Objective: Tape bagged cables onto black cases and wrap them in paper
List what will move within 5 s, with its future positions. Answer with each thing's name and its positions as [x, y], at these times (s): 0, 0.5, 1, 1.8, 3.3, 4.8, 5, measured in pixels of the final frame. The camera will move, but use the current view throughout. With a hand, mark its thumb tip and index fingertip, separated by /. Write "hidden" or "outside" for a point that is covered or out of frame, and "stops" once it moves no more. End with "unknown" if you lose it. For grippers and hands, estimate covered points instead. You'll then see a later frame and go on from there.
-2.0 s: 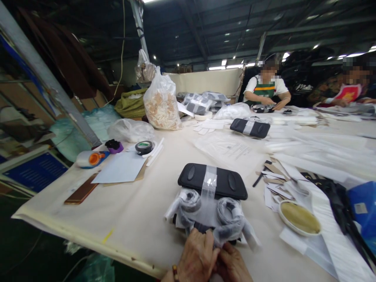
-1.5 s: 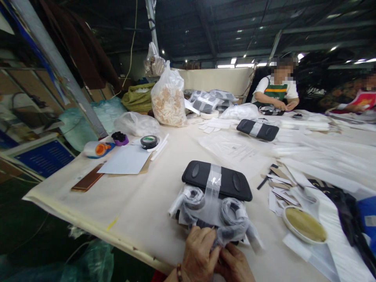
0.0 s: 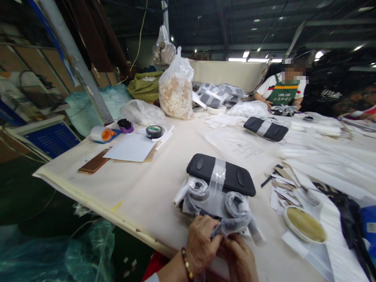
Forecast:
right hand: [221, 237]/[221, 232] [225, 223]/[223, 231] [226, 228]/[222, 227] [222, 233]/[222, 232] [222, 232]/[223, 230] [223, 236]/[224, 231] [222, 235]/[221, 230]

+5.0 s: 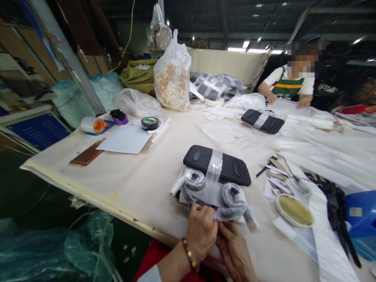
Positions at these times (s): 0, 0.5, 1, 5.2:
right hand: [218, 222]/[217, 218] [217, 221]/[217, 221] [216, 221]/[222, 228] outside

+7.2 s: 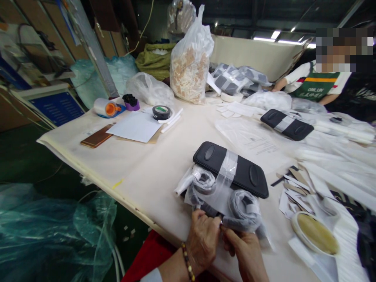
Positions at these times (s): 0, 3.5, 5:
left hand: [218, 228]/[223, 221] [210, 228]/[219, 213] [216, 205]/[218, 183]
right hand: [222, 225]/[225, 240] [219, 220]/[210, 215] [228, 232]/[222, 225]

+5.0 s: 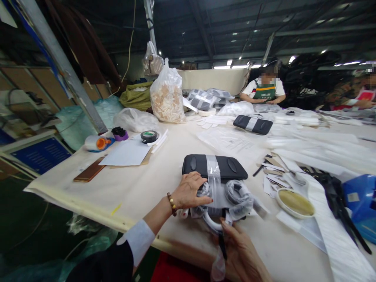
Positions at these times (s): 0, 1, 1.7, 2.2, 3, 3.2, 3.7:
black case with taped-on bagged cables: [215, 185] [203, 193] [201, 194] [201, 192] [200, 194] [202, 192] [198, 199]
left hand: [209, 201]/[207, 182] [228, 242]/[224, 237] [225, 241]/[222, 237] [222, 236]/[220, 236] [226, 234]/[226, 240] [224, 234]/[225, 236] [236, 244]/[235, 242]
right hand: [221, 218]/[217, 217] [228, 253]/[224, 230] [229, 254]/[222, 251] [228, 240]/[225, 237] [230, 232]/[222, 237] [230, 230]/[224, 236] [241, 230]/[237, 241]

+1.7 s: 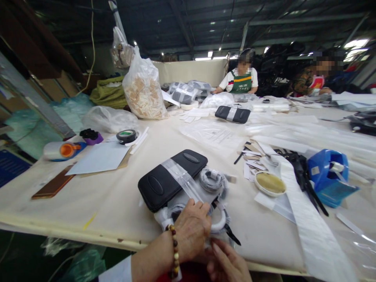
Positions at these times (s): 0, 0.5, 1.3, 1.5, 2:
left hand: [209, 232]/[206, 228] [206, 227]/[204, 228] [209, 225]/[209, 230] [207, 225]/[208, 227] [218, 234]/[219, 231]
right hand: [212, 244]/[207, 242] [211, 231]/[209, 228] [213, 222]/[207, 229] [212, 221]/[208, 227] [223, 218]/[221, 229]

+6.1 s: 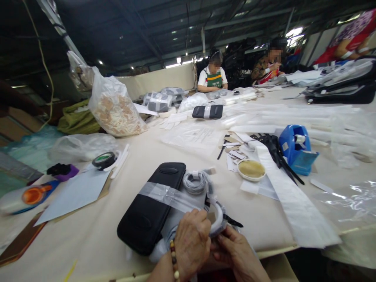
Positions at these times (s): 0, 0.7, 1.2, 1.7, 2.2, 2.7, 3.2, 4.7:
left hand: [201, 235]/[209, 235] [199, 235]/[208, 237] [197, 238]/[207, 237] [196, 238]/[206, 238] [198, 235]/[210, 232] [204, 231]/[213, 243] [206, 231]/[213, 244] [200, 229]/[204, 234]
right hand: [211, 233]/[208, 227] [208, 233]/[205, 227] [207, 232]/[207, 232] [208, 238]/[208, 238] [211, 238]/[206, 241] [211, 236]/[209, 244] [211, 234]/[209, 241] [210, 232]/[209, 245]

